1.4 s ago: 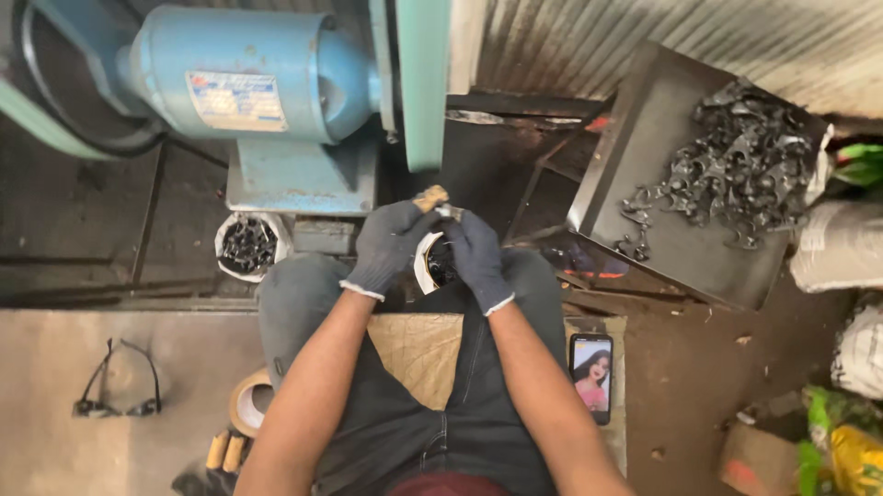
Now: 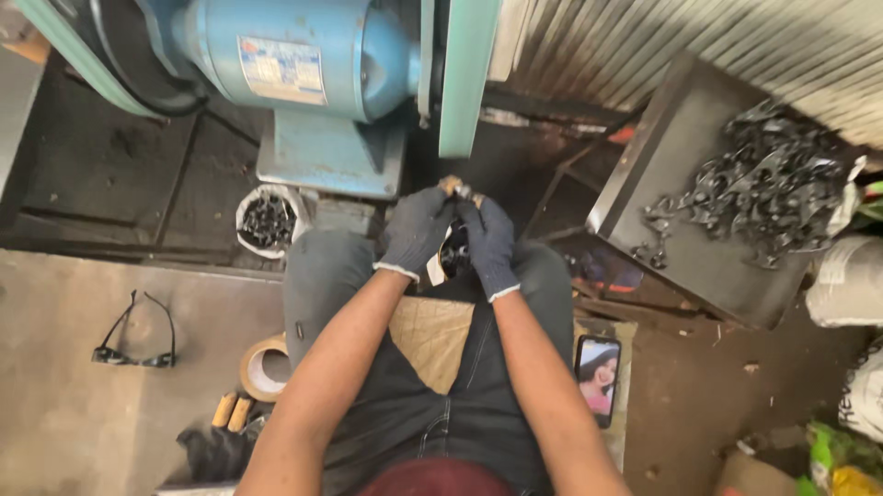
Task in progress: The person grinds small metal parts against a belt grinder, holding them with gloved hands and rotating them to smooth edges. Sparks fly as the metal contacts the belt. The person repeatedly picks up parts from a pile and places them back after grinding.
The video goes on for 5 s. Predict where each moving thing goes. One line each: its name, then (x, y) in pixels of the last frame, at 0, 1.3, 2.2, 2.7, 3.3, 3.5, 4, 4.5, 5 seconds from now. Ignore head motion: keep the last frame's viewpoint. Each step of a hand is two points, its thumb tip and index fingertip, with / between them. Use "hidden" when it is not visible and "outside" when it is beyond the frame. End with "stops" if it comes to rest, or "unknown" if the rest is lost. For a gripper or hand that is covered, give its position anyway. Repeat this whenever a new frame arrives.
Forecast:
small dark metal fork part: (464, 192) (474, 179) (482, 200) (456, 177) (458, 181) (457, 176) (461, 182) (476, 195) (482, 200)
left hand: (454, 202)/(451, 190) (468, 182)/(465, 195) (471, 198)/(483, 204) (458, 189)/(452, 183) (444, 186)/(442, 192) (451, 179)/(446, 181) (445, 195)/(455, 203) (458, 198)/(459, 204) (470, 210)/(468, 214)
right hand: (465, 203)/(467, 196) (487, 179)/(483, 188) (478, 227)/(473, 189) (457, 179)/(449, 175) (451, 193)/(445, 177) (449, 194)/(444, 171) (452, 199)/(446, 184) (463, 210)/(473, 176) (492, 199)/(499, 175)

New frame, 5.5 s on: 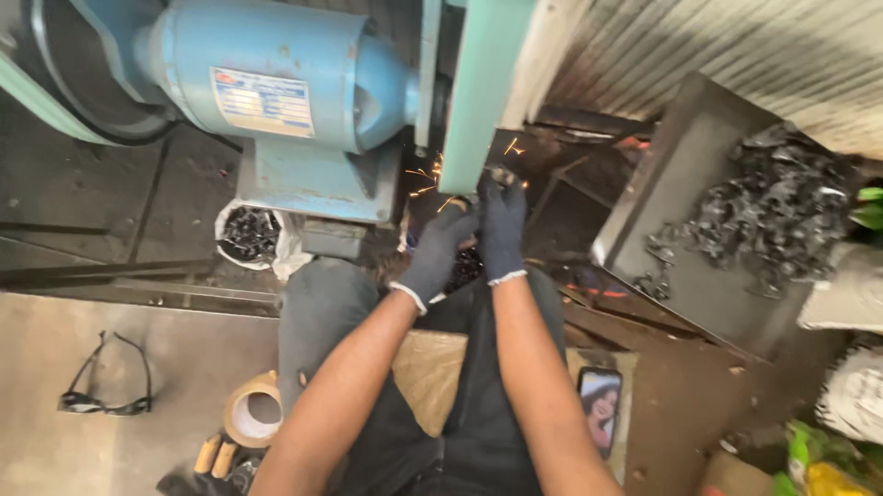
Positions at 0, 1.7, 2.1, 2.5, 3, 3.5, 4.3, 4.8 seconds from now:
small dark metal fork part: hidden (461, 235) (444, 205) (486, 229) (480, 204) (463, 221) (471, 203) (460, 222)
left hand: (469, 213)/(476, 205) (459, 225)/(452, 222) (437, 215)/(435, 215) (472, 234)/(469, 224) (472, 210)/(467, 213) (456, 221)/(452, 214) (463, 214)/(461, 208) (443, 228)/(432, 222)
right hand: (487, 173)/(487, 167) (483, 231)/(463, 235) (458, 207)/(450, 209) (491, 238)/(487, 225) (490, 212)/(482, 204) (467, 230)/(466, 227) (478, 213)/(476, 214) (467, 231)/(458, 230)

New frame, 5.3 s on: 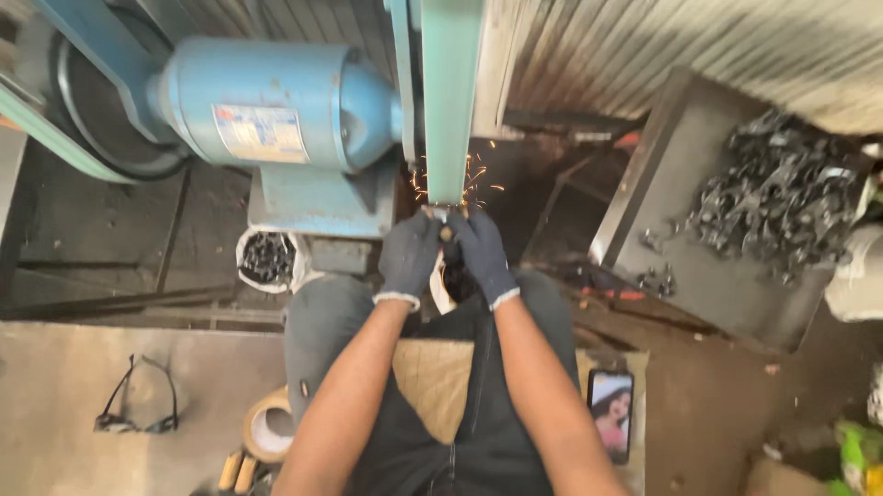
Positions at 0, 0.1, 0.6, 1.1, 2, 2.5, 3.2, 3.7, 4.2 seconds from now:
small dark metal fork part: (443, 211) (449, 213) (471, 211) (456, 253) (458, 221) (452, 214) (451, 215) (468, 227) (467, 204)
left hand: (435, 217)/(433, 224) (440, 221)/(437, 227) (468, 217)/(466, 228) (445, 247)/(447, 243) (446, 230)/(449, 239) (440, 209)/(438, 219) (446, 228)/(451, 223) (458, 240)/(451, 247) (458, 226)/(468, 218)
right hand: (454, 217)/(452, 219) (462, 220)/(457, 224) (485, 211)/(481, 214) (450, 267)/(460, 227) (452, 240)/(442, 227) (440, 222)/(435, 209) (446, 221)/(438, 212) (475, 231)/(480, 208) (479, 197)/(480, 180)

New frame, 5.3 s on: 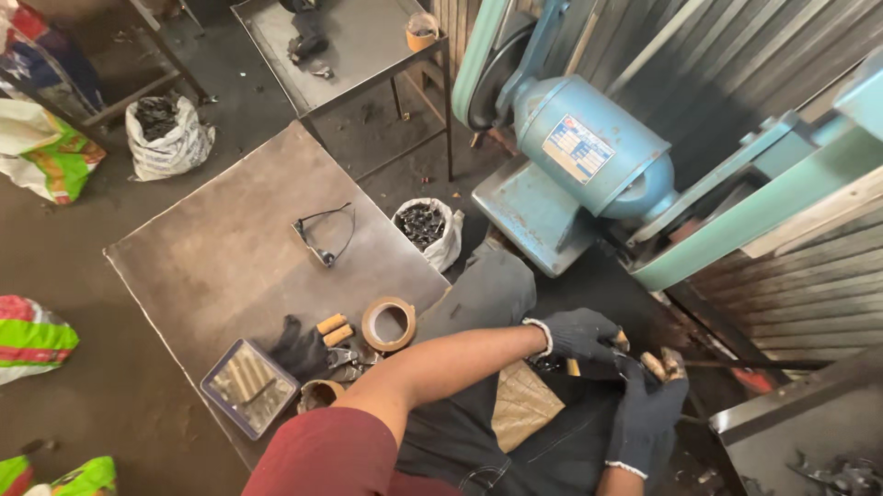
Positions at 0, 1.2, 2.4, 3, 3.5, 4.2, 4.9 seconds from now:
small dark metal fork part: (637, 361) (645, 309) (649, 327) (639, 296) (649, 309) (630, 313) (646, 308)
left hand: (621, 362)/(627, 348) (626, 316)/(615, 325) (628, 325)/(610, 320) (613, 300)/(602, 305) (623, 316)/(612, 316) (600, 312)/(589, 312) (624, 316)/(608, 320)
right hand: (632, 359)/(663, 350) (635, 326)/(630, 323) (621, 339)/(624, 329) (612, 313)/(604, 312) (630, 324)/(622, 328) (609, 321)/(597, 329) (638, 322)/(628, 321)

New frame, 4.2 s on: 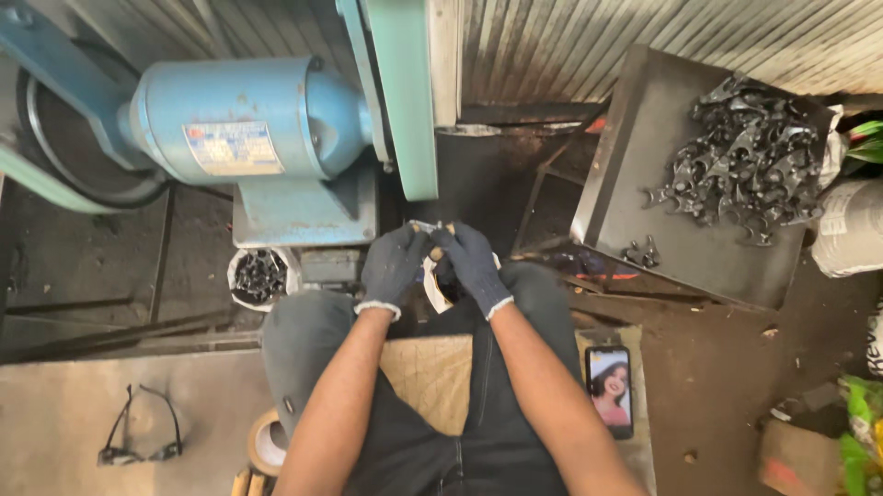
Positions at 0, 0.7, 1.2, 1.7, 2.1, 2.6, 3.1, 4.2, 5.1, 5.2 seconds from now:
small dark metal fork part: (430, 227) (441, 211) (456, 208) (439, 251) (428, 223) (442, 229) (432, 207) (447, 226) hidden hidden
left hand: (422, 233)/(418, 238) (440, 219)/(435, 230) (453, 215)/(447, 228) (434, 253)/(439, 255) (424, 230)/(421, 234) (429, 238)/(425, 240) (422, 213)/(415, 218) (442, 238)/(437, 245) (459, 263)/(453, 251) (468, 275)/(460, 265)
right hand: (436, 231)/(437, 243) (455, 209)/(451, 213) (472, 204)/(464, 209) (438, 273)/(430, 238) (424, 232)/(416, 219) (435, 252)/(425, 222) (425, 229)/(419, 204) (453, 226)/(452, 211) (631, 240)/(660, 219) (643, 247)/(672, 228)

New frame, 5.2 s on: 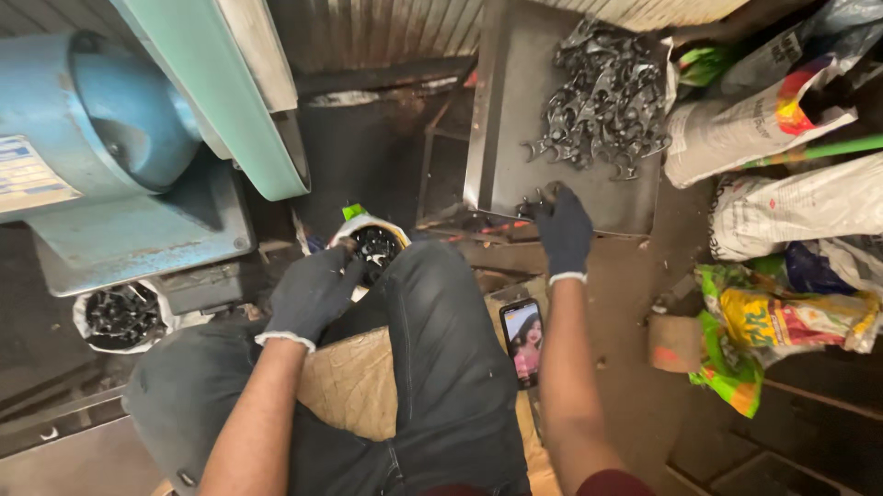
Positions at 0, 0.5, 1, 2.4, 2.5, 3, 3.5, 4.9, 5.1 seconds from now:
small dark metal fork part: (542, 205) (532, 168) (399, 243) (318, 195) (352, 188) (302, 201) (331, 223) (318, 213) (322, 220)
left hand: (363, 263)/(354, 253) (373, 269)/(365, 269) (386, 272)/(385, 249) (321, 202)/(324, 204) (340, 203)/(341, 199) (301, 209)/(301, 225) (331, 231)/(313, 247) (317, 224)/(309, 217) (315, 240)/(303, 235)
right hand: (530, 197)/(552, 174) (524, 164)/(556, 140) (406, 248)/(404, 231) (349, 198)/(341, 193) (367, 202)/(359, 191) (324, 202)/(316, 202) (350, 220)/(345, 205) (330, 217)/(332, 210) (331, 224)/(323, 219)

